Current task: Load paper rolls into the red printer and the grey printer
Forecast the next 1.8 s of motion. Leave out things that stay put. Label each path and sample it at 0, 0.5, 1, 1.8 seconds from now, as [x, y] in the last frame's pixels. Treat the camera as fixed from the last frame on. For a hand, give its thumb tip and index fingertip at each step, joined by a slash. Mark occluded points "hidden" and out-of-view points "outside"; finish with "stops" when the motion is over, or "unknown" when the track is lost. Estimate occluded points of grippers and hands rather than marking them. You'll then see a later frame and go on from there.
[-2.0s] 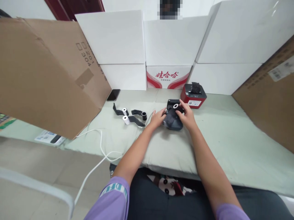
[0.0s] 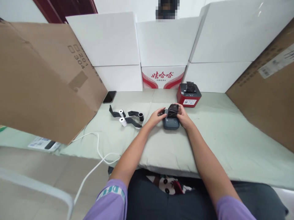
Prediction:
grey portable printer: [171, 120] [171, 119] [171, 119] [199, 113]
right hand: [172, 113]/[175, 104] [174, 111]/[176, 105] [172, 122]/[178, 110] [194, 120]/[207, 113]

